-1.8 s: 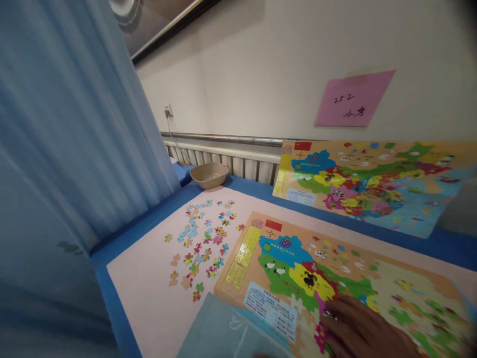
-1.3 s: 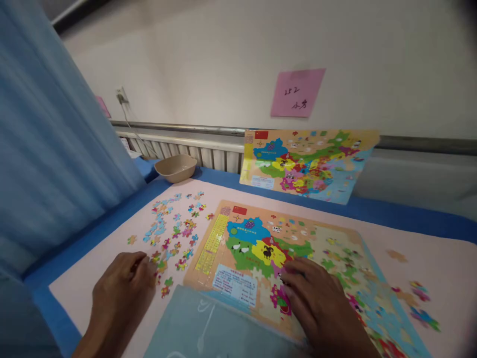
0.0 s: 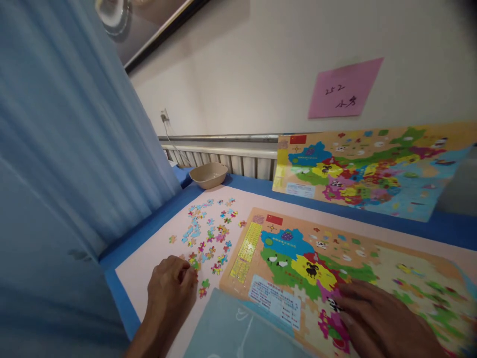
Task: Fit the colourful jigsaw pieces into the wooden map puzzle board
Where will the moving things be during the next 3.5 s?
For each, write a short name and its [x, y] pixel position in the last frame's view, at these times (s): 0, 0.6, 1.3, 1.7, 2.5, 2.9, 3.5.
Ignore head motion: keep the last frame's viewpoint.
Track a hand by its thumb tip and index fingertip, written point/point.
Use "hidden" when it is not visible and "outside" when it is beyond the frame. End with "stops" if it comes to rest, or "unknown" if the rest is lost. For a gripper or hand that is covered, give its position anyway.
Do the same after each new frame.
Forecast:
green jigsaw piece: [194, 264] [200, 267] [201, 269] [205, 268] [203, 266] [244, 277] [311, 293]
left hand: [187, 269]/[190, 273] [196, 269]/[195, 268] [197, 270]/[197, 265] [203, 271]/[203, 266] [200, 268]/[197, 263] [291, 264]/[296, 271] [304, 290]/[310, 296]
right hand: [346, 317]/[332, 299] [353, 309]/[340, 303] [353, 306]/[342, 303] [352, 308]/[342, 303] [339, 313]/[327, 310] [344, 312]/[330, 301] [340, 313]/[324, 297]

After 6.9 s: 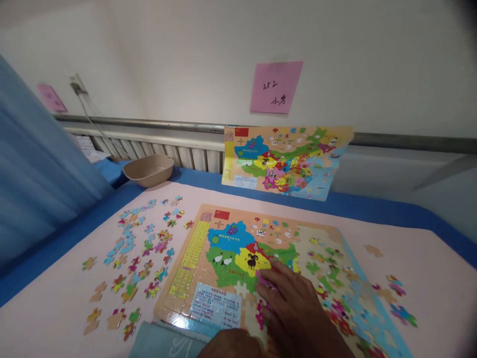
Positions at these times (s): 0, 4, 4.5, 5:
left hand: outside [111, 273]/[119, 279] [124, 265]/[125, 277] [137, 255]/[142, 254]

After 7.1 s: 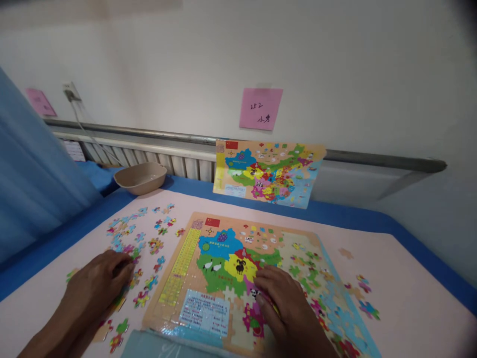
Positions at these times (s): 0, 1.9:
right hand: [264, 292]/[253, 282] [242, 336]/[233, 319]

